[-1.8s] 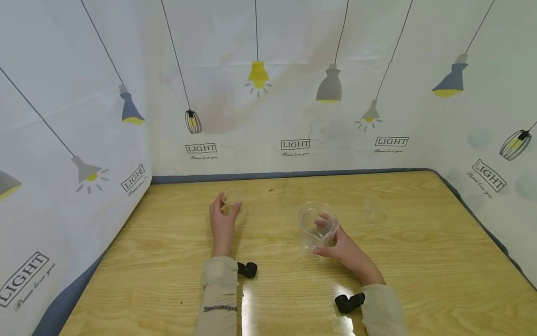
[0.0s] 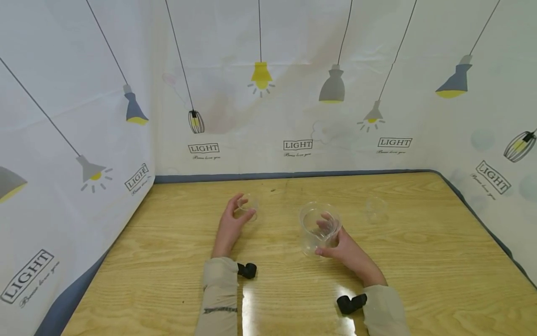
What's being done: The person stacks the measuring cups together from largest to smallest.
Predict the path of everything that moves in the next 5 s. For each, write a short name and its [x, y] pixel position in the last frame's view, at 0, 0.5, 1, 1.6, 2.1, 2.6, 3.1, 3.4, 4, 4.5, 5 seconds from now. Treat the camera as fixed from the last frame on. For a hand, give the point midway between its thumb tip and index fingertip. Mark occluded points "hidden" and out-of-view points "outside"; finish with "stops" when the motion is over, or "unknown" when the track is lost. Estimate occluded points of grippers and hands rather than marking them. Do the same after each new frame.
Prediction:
medium clear plastic measuring cup: [248, 208] [250, 210] [255, 211] [260, 209] [264, 207] [268, 208] [272, 207] [274, 206] [277, 204] [274, 198] [286, 198]
left hand: [250, 200] [252, 201] [256, 203] [260, 201] [265, 198] [270, 199] [273, 198] [275, 197] [279, 194] [274, 188] [287, 190]

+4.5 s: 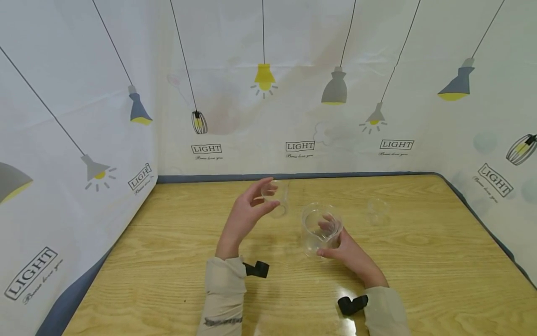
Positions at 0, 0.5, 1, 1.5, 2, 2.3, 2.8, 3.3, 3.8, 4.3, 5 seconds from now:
medium clear plastic measuring cup: [276, 198] [288, 199] [306, 207] [312, 210] [316, 213] [318, 217] [318, 220] stops
left hand: [277, 189] [289, 190] [306, 198] [311, 201] [313, 204] [317, 210] stops

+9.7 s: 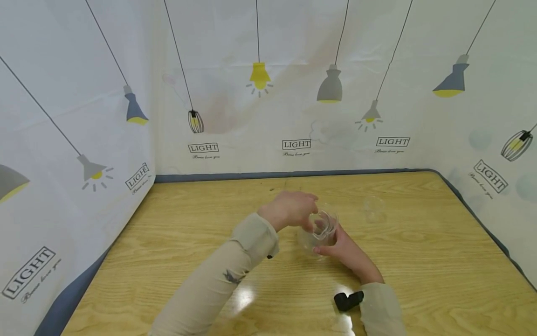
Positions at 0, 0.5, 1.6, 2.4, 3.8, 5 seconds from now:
left hand: [312, 220] [314, 221] [315, 219] [321, 213] [315, 206] [305, 216]

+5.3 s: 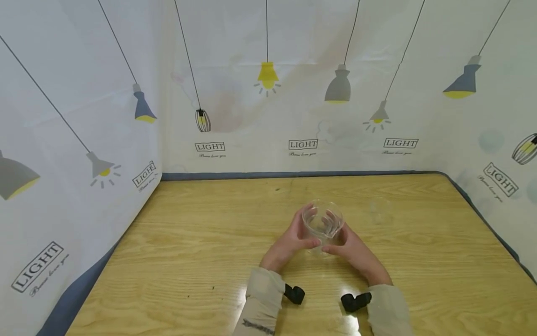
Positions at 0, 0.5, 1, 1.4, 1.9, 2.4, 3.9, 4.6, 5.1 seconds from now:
right hand: [323, 226] [324, 225] [325, 225] [331, 223] [343, 216] [366, 215] [392, 209] [391, 203] [385, 202]

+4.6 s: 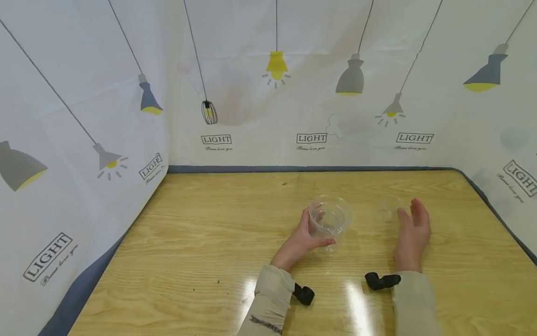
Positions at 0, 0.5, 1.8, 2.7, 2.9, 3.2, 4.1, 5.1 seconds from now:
small clear plastic measuring cup: [390, 208] [390, 208] [390, 209] [390, 211] [391, 211] [391, 213] [391, 214] [390, 219]
right hand: [402, 202] [397, 200] [389, 202] [386, 203] [387, 202] [385, 202] [399, 203] [393, 207]

